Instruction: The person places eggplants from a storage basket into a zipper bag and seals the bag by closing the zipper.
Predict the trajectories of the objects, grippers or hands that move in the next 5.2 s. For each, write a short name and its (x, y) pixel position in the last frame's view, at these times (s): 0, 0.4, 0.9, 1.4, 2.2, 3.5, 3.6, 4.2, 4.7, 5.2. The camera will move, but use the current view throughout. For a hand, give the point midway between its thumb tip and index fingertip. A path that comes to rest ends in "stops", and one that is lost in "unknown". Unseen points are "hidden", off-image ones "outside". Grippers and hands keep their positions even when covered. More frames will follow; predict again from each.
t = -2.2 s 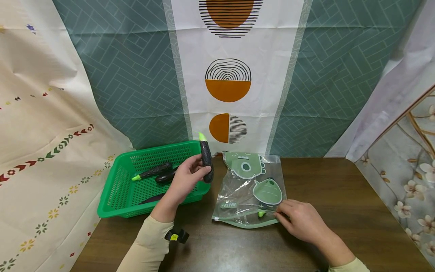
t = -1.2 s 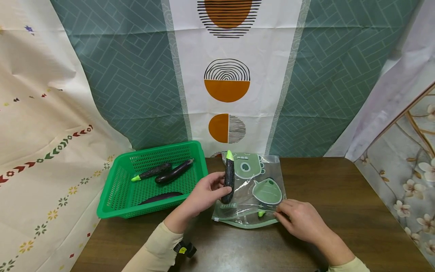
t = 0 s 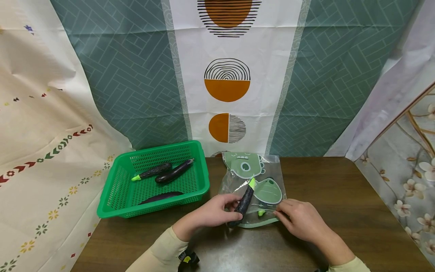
small dark eggplant with bright green stem: (244, 203) (247, 212) (246, 220) (244, 226) (236, 229) (236, 226) (236, 226) (237, 225) (241, 223) (245, 222)
left hand: (241, 209) (243, 220) (240, 227) (239, 231) (234, 233) (231, 236) (230, 236) (230, 236) (233, 234) (233, 237)

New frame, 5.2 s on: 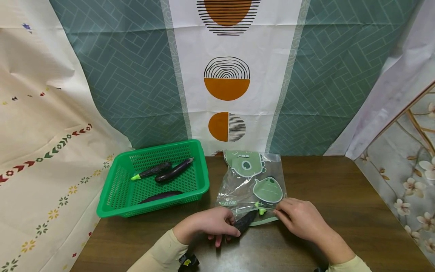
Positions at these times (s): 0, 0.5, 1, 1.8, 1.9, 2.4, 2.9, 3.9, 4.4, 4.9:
small dark eggplant with bright green stem: (245, 221) (245, 220) (248, 218) (251, 215) (252, 214) (253, 211) (255, 206) (256, 201) stops
left hand: (233, 236) (233, 238) (234, 239) (239, 235) (240, 234) (243, 231) (249, 229) (252, 230) (247, 225) (233, 203)

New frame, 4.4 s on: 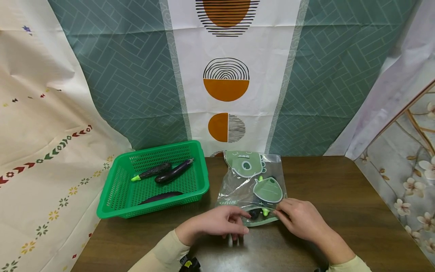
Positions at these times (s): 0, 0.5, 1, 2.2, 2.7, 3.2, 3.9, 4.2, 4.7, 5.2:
left hand: (247, 226) (233, 204) (217, 189) (185, 177) (178, 179) (172, 185) (166, 192) (162, 196) (159, 199) (160, 199)

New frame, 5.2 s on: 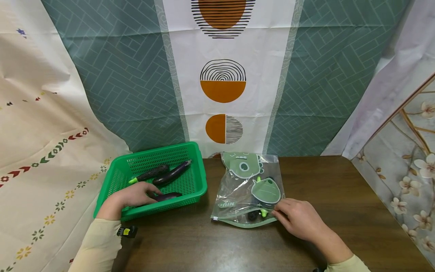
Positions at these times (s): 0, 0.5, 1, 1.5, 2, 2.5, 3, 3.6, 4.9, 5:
long purple eggplant: (160, 198) (162, 196) (165, 191) (168, 183) (170, 175) (172, 170) (175, 165) (174, 162) (200, 180) (203, 182)
left hand: (157, 201) (161, 198) (164, 191) (165, 182) (167, 174) (169, 167) (171, 163) (167, 159) (195, 172) (197, 174)

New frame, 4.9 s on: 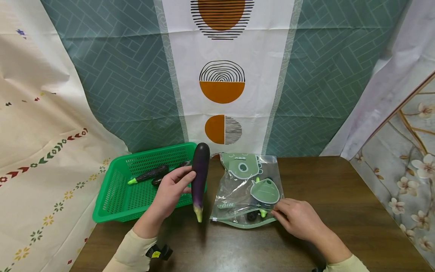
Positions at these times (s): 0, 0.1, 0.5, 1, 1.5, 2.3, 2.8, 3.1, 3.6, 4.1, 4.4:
long purple eggplant: (199, 180) (202, 182) (211, 189) (220, 198) (226, 207) (231, 221) (229, 228) (227, 231) stops
left hand: (194, 172) (197, 174) (206, 180) (217, 189) (224, 198) (232, 214) (232, 222) (231, 223) (228, 230) (225, 229) (225, 226)

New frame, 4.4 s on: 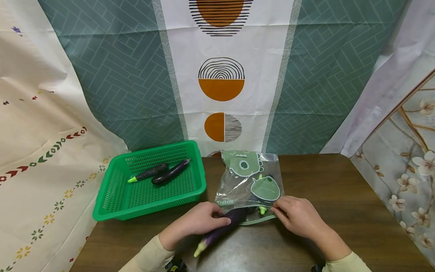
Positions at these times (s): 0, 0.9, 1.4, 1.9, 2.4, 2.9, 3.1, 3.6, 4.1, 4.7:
long purple eggplant: (224, 227) (226, 227) (227, 229) (229, 224) (231, 223) (231, 220) (233, 218) (234, 218) (238, 213) (240, 208)

